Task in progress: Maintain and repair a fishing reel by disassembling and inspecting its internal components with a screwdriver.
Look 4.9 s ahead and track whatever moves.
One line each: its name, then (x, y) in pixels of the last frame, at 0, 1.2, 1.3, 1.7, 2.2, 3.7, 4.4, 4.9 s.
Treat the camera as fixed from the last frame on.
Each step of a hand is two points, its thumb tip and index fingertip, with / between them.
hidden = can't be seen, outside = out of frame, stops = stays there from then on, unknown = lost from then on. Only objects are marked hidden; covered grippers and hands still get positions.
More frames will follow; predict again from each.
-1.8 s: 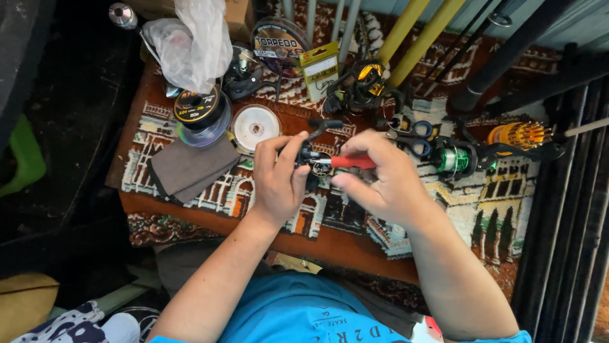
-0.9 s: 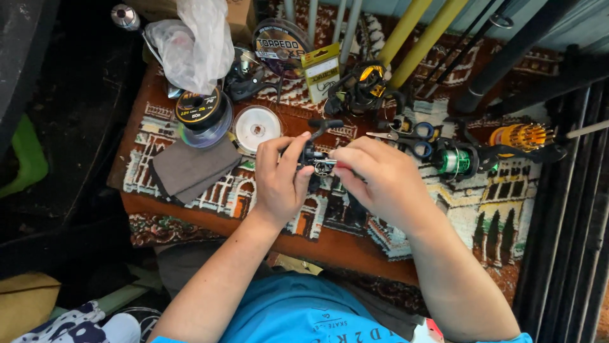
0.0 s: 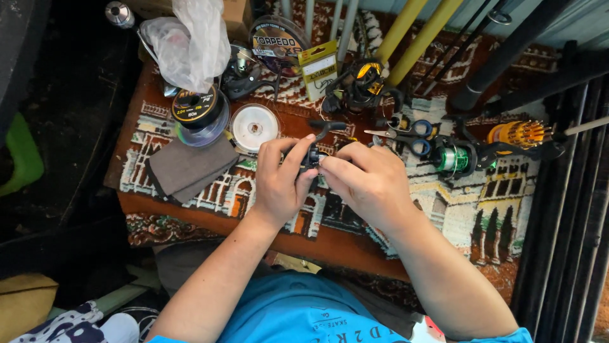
red-handled screwdriver: hidden (354, 174) (354, 174) (357, 171) (365, 159) (354, 163) (351, 168) (357, 164)
black fishing reel body: (308, 159) (308, 163) (308, 163) (307, 161) (291, 154) stops
left hand: (315, 173)/(313, 135) (319, 180)/(313, 139) (319, 180)/(313, 139) (316, 177)/(310, 137) (300, 164)/(294, 137) (318, 166)/(312, 156) (323, 172)/(319, 165) (321, 172)/(318, 164)
right hand: (326, 163)/(323, 164) (324, 168)/(325, 160) (325, 166)/(326, 160) (329, 164)/(330, 158) (342, 151)/(338, 147) (329, 156)/(326, 156) (323, 174)/(324, 161) (331, 169)/(330, 157)

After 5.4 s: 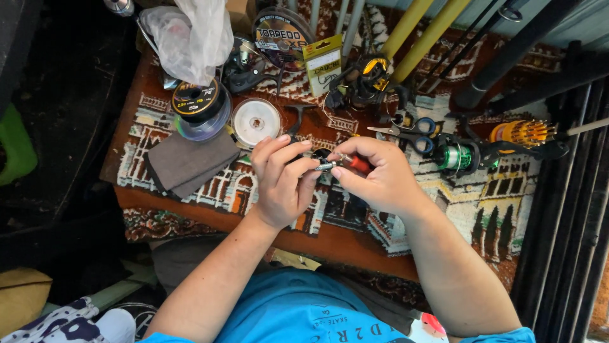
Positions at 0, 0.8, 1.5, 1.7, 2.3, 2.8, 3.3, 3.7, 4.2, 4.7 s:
small silver pinion gear: (324, 167) (301, 148) (307, 161) (307, 164) hidden hidden hidden hidden (318, 162) (315, 162)
left hand: (320, 172)/(318, 162) (300, 150)/(293, 154) (307, 159)/(298, 164) (306, 166)/(300, 165) (313, 172)/(314, 158) (311, 167)/(309, 164) (307, 169)/(308, 163) (310, 171)/(308, 170) (319, 166)/(315, 153) (318, 172)/(314, 154)

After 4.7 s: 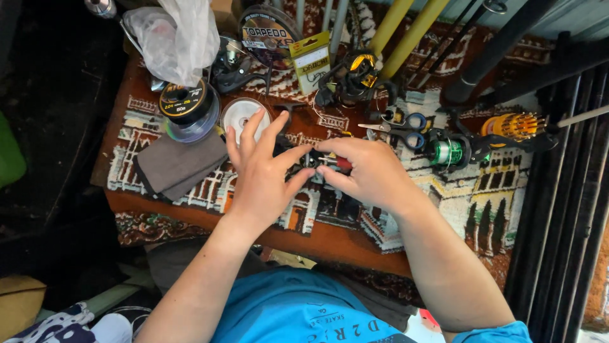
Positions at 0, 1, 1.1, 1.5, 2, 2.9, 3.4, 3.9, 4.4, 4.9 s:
left hand: (312, 169)/(307, 151) (303, 167)/(305, 151) (306, 167)/(308, 148) (310, 167)/(311, 149) (316, 171)/(313, 145) (310, 163)/(305, 149) (301, 156)/(301, 153) stops

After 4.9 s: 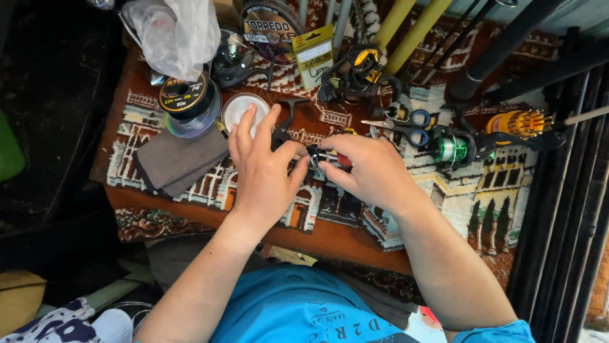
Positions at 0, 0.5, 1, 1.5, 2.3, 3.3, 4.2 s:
red-handled screwdriver: (343, 161) (343, 161) (343, 160) (342, 160) (343, 161) (344, 161) (387, 144)
left hand: (305, 157)/(300, 155) (310, 172)/(307, 153) (315, 163)/(304, 165) (305, 160)/(300, 164) (306, 159)/(297, 157) (318, 170)/(307, 157) (308, 186)/(295, 133)
right hand: (324, 163)/(318, 145) (324, 162)/(318, 144) (325, 160)/(320, 143) (324, 164)/(318, 143) (325, 163)/(319, 144) (328, 162)/(323, 152) (365, 148)/(365, 139)

